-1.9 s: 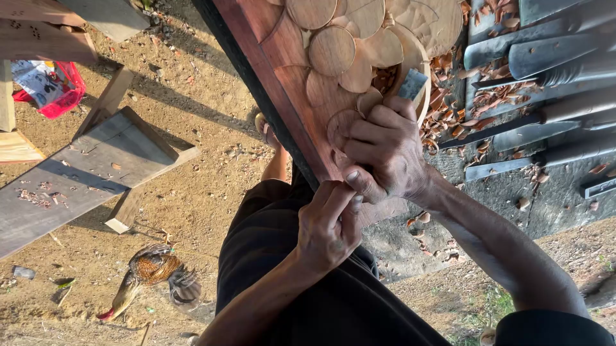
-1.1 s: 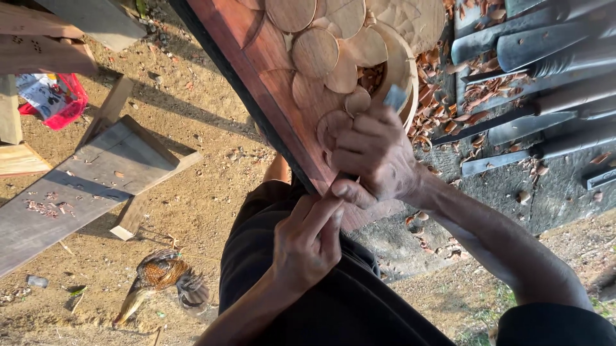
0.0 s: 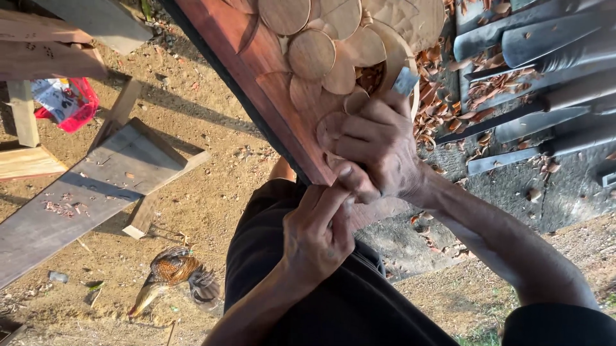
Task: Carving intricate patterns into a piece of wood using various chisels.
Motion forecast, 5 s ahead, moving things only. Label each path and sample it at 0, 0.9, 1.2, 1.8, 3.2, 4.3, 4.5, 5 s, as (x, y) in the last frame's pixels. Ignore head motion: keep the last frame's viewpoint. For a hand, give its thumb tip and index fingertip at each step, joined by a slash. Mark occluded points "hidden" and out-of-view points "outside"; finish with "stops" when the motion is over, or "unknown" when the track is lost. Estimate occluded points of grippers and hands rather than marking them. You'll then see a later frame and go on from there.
wide chisel with smooth dark wooden handle: (373, 137) (359, 148) (361, 144) (363, 139) (351, 158) (350, 154) (350, 137) (351, 154)
left hand: (349, 194)/(352, 184) (331, 195)/(335, 191) (337, 194)/(341, 187) (357, 192)/(359, 183) (327, 204)/(332, 185) (331, 196)/(335, 189) (335, 188)/(336, 180) (324, 202)/(333, 191)
right hand: (335, 170)/(340, 148) (328, 179)/(346, 164) (335, 178)/(347, 163) (344, 172)/(344, 159) (316, 198)/(340, 168) (317, 185)/(324, 159) (323, 171)/(320, 158) (315, 194)/(333, 164)

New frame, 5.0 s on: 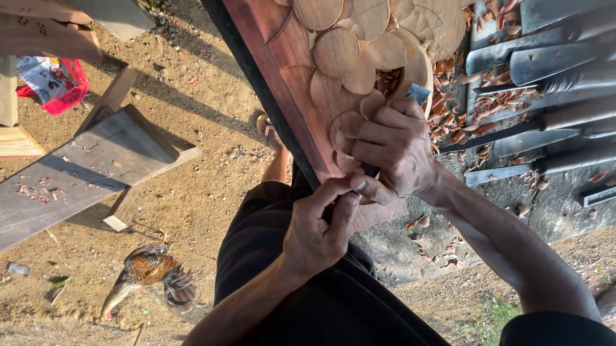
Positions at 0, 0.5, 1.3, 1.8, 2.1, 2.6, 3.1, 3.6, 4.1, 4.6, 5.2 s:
wide chisel with smooth dark wooden handle: (383, 148) (391, 140) (407, 131) (469, 213) (457, 156) (481, 134) (484, 123) (490, 127) (498, 117) (493, 118) (491, 127)
left hand: (353, 195)/(362, 185) (373, 190)/(376, 189) (412, 191)/(407, 192) (412, 231)/(440, 202) (412, 184)/(433, 155) (446, 151)/(463, 131) (459, 135)/(477, 120) (484, 137)/(501, 128) (490, 111)/(505, 102) (497, 100)/(510, 98) (485, 129)/(506, 120)
right hand: (345, 186)/(361, 158) (359, 176)/(370, 157) (386, 170)/(396, 155) (430, 234)/(444, 171) (412, 177)/(439, 142) (432, 162)/(465, 122) (430, 140)/(463, 114) (434, 118)/(466, 106) (447, 105)/(471, 99) (443, 98)/(465, 94) (449, 123)/(474, 113)

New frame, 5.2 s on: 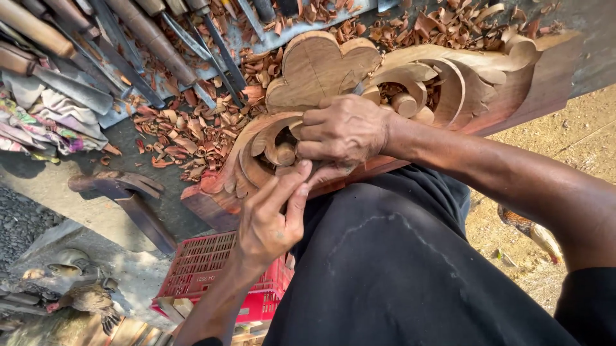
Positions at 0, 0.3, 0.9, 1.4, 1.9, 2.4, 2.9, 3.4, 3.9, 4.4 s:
wide chisel with smooth dark wooden handle: (332, 137) (332, 131) (341, 185) (334, 154) (334, 154) (338, 153) (337, 156) (346, 156) (342, 143) (375, 219)
left hand: (305, 182)/(307, 163) (296, 170)/(299, 150) (298, 228)/(307, 208) (298, 195)/(302, 175) (297, 201)/(305, 178) (307, 203)/(316, 179) (302, 199)/(311, 179) (305, 189)/(314, 169) (294, 173)/(306, 156) (314, 232)/(325, 211)
right hand: (308, 180)/(319, 145) (304, 180)/(319, 145) (304, 222)/(315, 186) (301, 200)/(311, 163) (302, 195)/(318, 161) (308, 193)/(324, 166) (303, 198)/(324, 165) (303, 189)/(326, 160) (296, 170)/(329, 143) (336, 243)/(358, 212)

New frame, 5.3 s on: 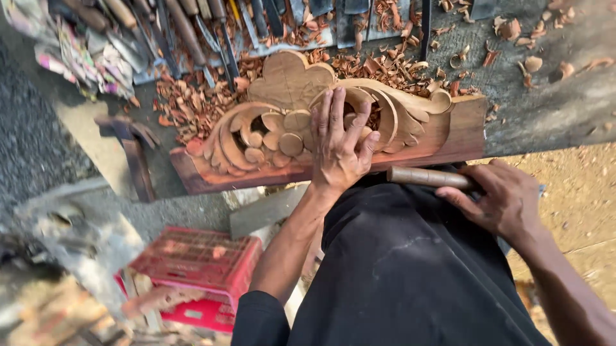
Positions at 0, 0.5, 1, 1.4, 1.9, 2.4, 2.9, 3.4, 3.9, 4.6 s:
wide chisel with smooth dark wooden handle: (460, 181) (436, 18) outside outside outside outside outside outside hidden hidden
narrow chisel with ribbed dark handle: hidden outside outside outside outside outside outside outside (411, 81) (328, 175)
left hand: (376, 132)/(367, 101) (376, 155)/(363, 124) (353, 140)/(341, 106) (353, 147)/(347, 116) (349, 145)/(342, 112) (348, 145)/(343, 115) (348, 143)/(342, 113) (349, 138)/(344, 109) (278, 146)/(290, 135) (332, 203)/(329, 192)
right hand: (441, 191)/(461, 173) (432, 53)/(426, 36) (389, 2)/outside outside outside outside outside (357, 23)/(371, 13) (409, 114)/(400, 106) (314, 196)/(328, 182)

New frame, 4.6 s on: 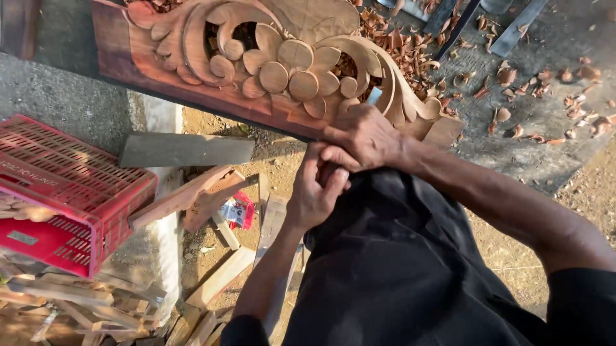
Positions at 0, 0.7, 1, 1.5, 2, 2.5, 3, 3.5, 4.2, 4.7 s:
narrow chisel with ribbed dark handle: (350, 136) (351, 116) (351, 113) (353, 110) (355, 107) (354, 107) (360, 109) (362, 106) (364, 98) (365, 103)
left hand: (342, 171)/(339, 156) (342, 147)/(342, 140) (344, 144)/(343, 135) (346, 143)/(346, 134) (347, 142)/(347, 133) (349, 143)/(346, 129) (348, 142)/(348, 136) (352, 142)/(351, 133) (357, 136)/(356, 128) (353, 139)/(353, 129)
right hand: (323, 157)/(338, 143) (327, 132)/(341, 133) (327, 130)/(340, 132) (332, 130)/(344, 128) (332, 130)/(341, 129) (328, 126)/(345, 128) (331, 126)/(341, 127) (335, 128)/(348, 127) (339, 114)/(352, 119) (335, 123)/(347, 125)

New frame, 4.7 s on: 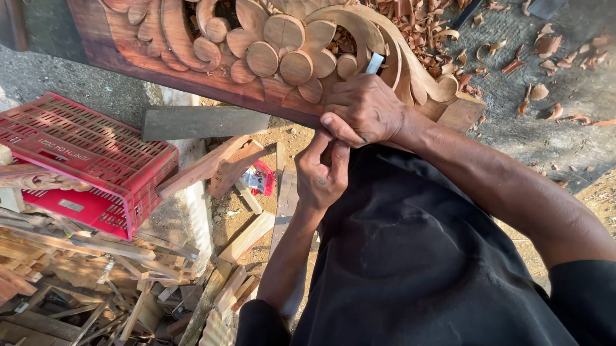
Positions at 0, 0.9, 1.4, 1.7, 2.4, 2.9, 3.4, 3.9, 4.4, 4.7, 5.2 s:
narrow chisel with ribbed dark handle: (353, 106) (354, 105) (359, 101) (355, 98) (364, 87) (366, 91) (371, 88) (367, 72) (366, 73) (371, 83) (370, 68)
left hand: (344, 136)/(346, 125) (347, 139)/(348, 123) (355, 138)/(352, 118) (351, 134)/(353, 121) (362, 124)/(360, 113) (360, 126)/(360, 111) (366, 126)/(370, 107) (364, 113)/(368, 112) (364, 114)/(367, 116) (369, 121)/(370, 118) (367, 108)/(369, 107)
right hand: (326, 117)/(341, 118) (330, 116)/(343, 116) (335, 114)/(351, 115) (335, 109)/(352, 110) (346, 100)/(363, 101) (347, 99)/(355, 104) (353, 105)/(363, 105) (350, 79)/(366, 80) (350, 91)/(359, 92) (351, 93)/(362, 99) (353, 84)/(366, 84)

